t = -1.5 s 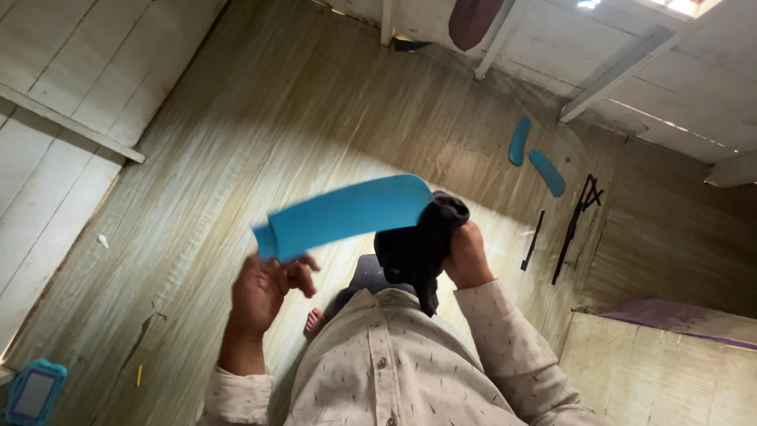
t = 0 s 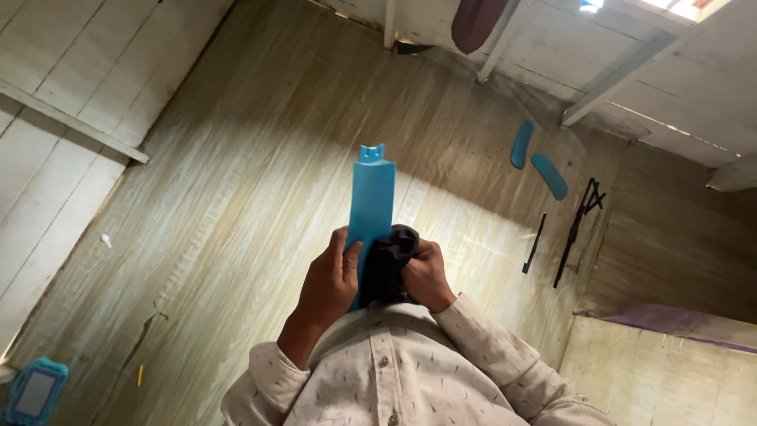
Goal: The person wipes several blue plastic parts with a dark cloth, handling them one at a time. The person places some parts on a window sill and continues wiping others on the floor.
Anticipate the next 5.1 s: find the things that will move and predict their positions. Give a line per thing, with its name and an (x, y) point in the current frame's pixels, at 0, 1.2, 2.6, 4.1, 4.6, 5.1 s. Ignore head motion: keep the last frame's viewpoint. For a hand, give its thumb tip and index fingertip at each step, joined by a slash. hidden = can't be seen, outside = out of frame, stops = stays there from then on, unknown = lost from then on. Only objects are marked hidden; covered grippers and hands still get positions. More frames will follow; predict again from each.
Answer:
blue plastic fan blade: (371, 225) (372, 253) (355, 250) (330, 174) (376, 180) (343, 169)
dark cloth: (388, 263) (421, 242) (398, 228) (356, 233) (362, 172) (364, 191)
left hand: (358, 246)/(356, 234) (353, 261)/(352, 248) (345, 248)/(375, 269) (320, 207)/(359, 205) (373, 213)/(376, 196) (326, 191)/(334, 194)
right hand: (391, 248)/(384, 250) (427, 215)/(411, 210) (385, 249)/(375, 250) (351, 251)/(337, 218) (388, 163)/(377, 160) (361, 187)/(356, 169)

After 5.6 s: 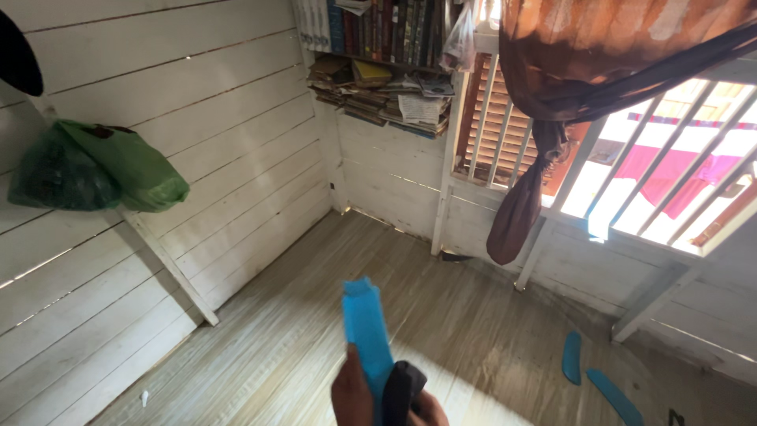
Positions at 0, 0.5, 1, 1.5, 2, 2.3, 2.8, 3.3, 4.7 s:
blue plastic fan blade: (371, 347) (349, 337) (362, 357) (394, 380) (422, 410) (403, 404) (417, 407) (418, 406) outside
dark cloth: (402, 392) (407, 417) (416, 412) outside (444, 406) (426, 424) (438, 425) (440, 425) (475, 412)
left hand: (352, 349)/(365, 358) (387, 360)/(356, 334) (353, 352)/(396, 351) (396, 384)/(399, 385) (424, 420)/(421, 410) (396, 408)/(401, 416) (413, 413)/(416, 408) (416, 414)/(418, 411) outside
right hand: (396, 399)/(395, 377) outside/(390, 411) (412, 425)/(402, 396) (438, 411)/(431, 396) (444, 393)/(440, 378) (433, 425)/(430, 395) (437, 420)/(438, 401) (437, 420)/(443, 411) (474, 393)/(465, 381)

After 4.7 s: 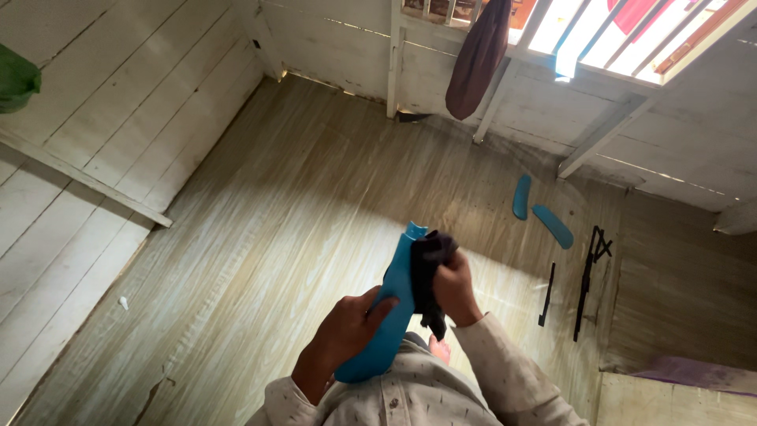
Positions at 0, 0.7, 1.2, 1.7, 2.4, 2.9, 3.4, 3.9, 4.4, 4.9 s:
blue plastic fan blade: (389, 310) (375, 277) (323, 250) (351, 236) (398, 241) (404, 282) (385, 289) (363, 263) (335, 272) (383, 286)
dark cloth: (431, 275) (442, 283) (382, 331) (399, 313) (401, 312) (430, 289) (449, 280) (428, 300) (395, 317) (401, 318)
left hand: (394, 299)/(390, 298) (318, 284)/(321, 285) (344, 276)/(329, 261) (369, 281)/(359, 266) (385, 273)/(378, 266) (390, 301)/(385, 295) (350, 294)/(356, 297) (316, 275)/(322, 265) (344, 281)/(337, 266) (380, 305)/(374, 279)
right hand: (428, 258)/(420, 249) (459, 254)/(438, 256) (384, 321)/(375, 311) (398, 298)/(388, 293) (400, 300)/(388, 294) (438, 256)/(428, 253) (459, 262)/(452, 257) (435, 273)/(423, 276) (403, 296)/(398, 301) (404, 301)/(397, 297)

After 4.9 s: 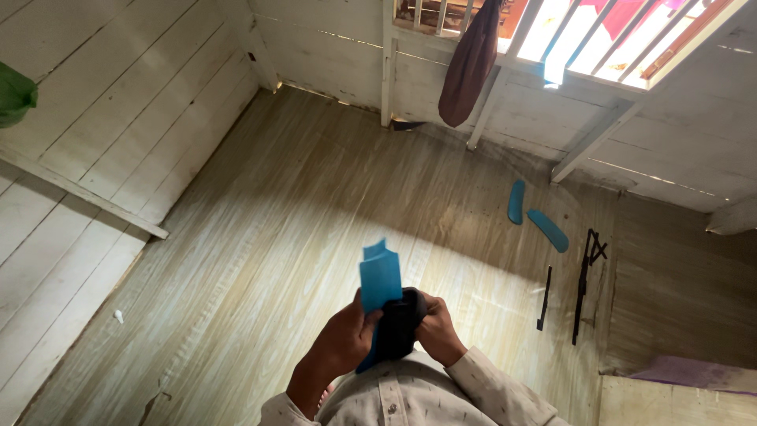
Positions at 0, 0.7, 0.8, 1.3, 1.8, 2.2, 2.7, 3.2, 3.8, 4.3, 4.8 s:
blue plastic fan blade: (380, 293) (390, 312) (390, 312) (380, 273) (327, 262) (404, 292) (466, 247) (546, 231) (609, 147) (652, 20) outside
dark cloth: (399, 325) (415, 298) (415, 302) (399, 297) (393, 317) (479, 272) (460, 289) (556, 250) (632, 207) (725, 187) (750, 161)
left hand: (376, 313)/(371, 287) (384, 332)/(382, 297) (383, 331)/(382, 295) (372, 286)/(368, 279) (314, 255)/(305, 242) (369, 317)/(359, 303) (451, 281)/(444, 283) (528, 263)/(521, 257) (589, 187)/(584, 186) (638, 68)/(632, 67) (630, 16)/(623, 11)
right hand: (401, 307)/(394, 304) (412, 278)/(408, 281) (413, 278)/(409, 283) (394, 295)/(388, 288) (408, 299)/(400, 294) (479, 268)/(471, 270) (462, 288)/(455, 293) (559, 244)/(551, 245) (651, 209)/(643, 204) (747, 208)/(740, 203) outside

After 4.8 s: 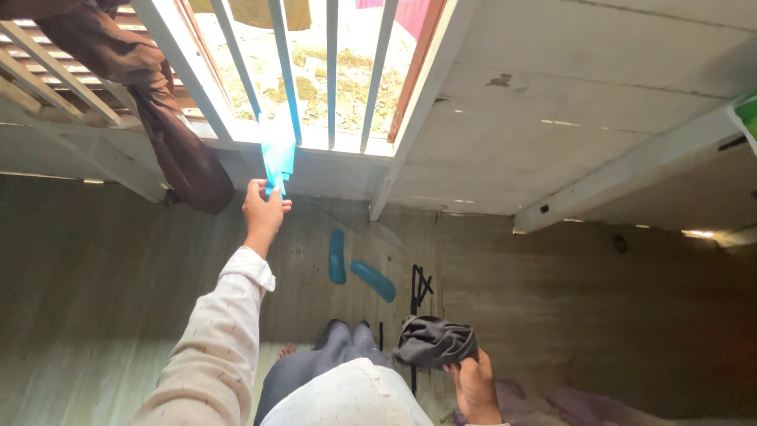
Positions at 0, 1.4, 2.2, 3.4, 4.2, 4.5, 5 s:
blue plastic fan blade: (278, 144) (289, 107) stops
dark cloth: (435, 342) (403, 267) (409, 272) (399, 273) (387, 303) (383, 285) (389, 235)
blue plastic fan blade: (337, 256) (337, 256) (337, 256) (341, 249) (325, 294) (306, 299) (247, 290)
blue plastic fan blade: (374, 279) (374, 279) (374, 279) (384, 272) (375, 280) (378, 250) (389, 181)
left hand: (277, 188)/(269, 182) (277, 180)/(268, 179) (338, 254)/(328, 249) (361, 246)/(344, 231) (335, 279)/(328, 273) (312, 282)/(305, 277) (244, 284)/(236, 278)
right hand: (454, 348)/(450, 348) (438, 257)/(428, 253) (415, 263)/(417, 265) (398, 273)/(402, 269) (390, 294)/(391, 290) (389, 273)/(388, 268) (400, 213)/(405, 209)

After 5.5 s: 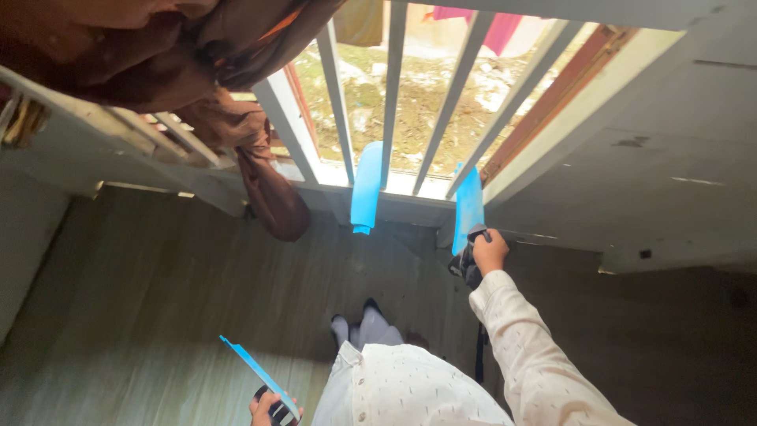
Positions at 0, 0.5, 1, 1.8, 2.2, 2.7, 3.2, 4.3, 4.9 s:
dark cloth: (467, 260) (484, 244) (497, 251) (476, 296) (492, 269) (438, 276) (390, 257) (329, 320) (339, 380)
blue plastic fan blade: (260, 375) (284, 396) (287, 358) (333, 314) (347, 310) (345, 299) (348, 298) (303, 265) (317, 318)
blue plastic fan blade: (468, 209) (495, 185) (500, 179) (500, 179) hidden hidden hidden hidden hidden
left hand: (276, 388)/(267, 381) (298, 403)/(298, 397) (295, 382)/(296, 372) (315, 333)/(325, 304) (326, 332)/(338, 304) (324, 329)/(337, 302) (329, 325)/(345, 297) (287, 289)/(308, 267) (303, 356)/(314, 329)
right hand: (480, 231)/(483, 226) (494, 206)/(491, 213) (520, 212)/(510, 220) (516, 269)/(483, 274) (520, 239)/(499, 241) (458, 247)/(436, 255) (369, 269)/(368, 262) (327, 338)/(309, 330) (342, 408)/(317, 379)

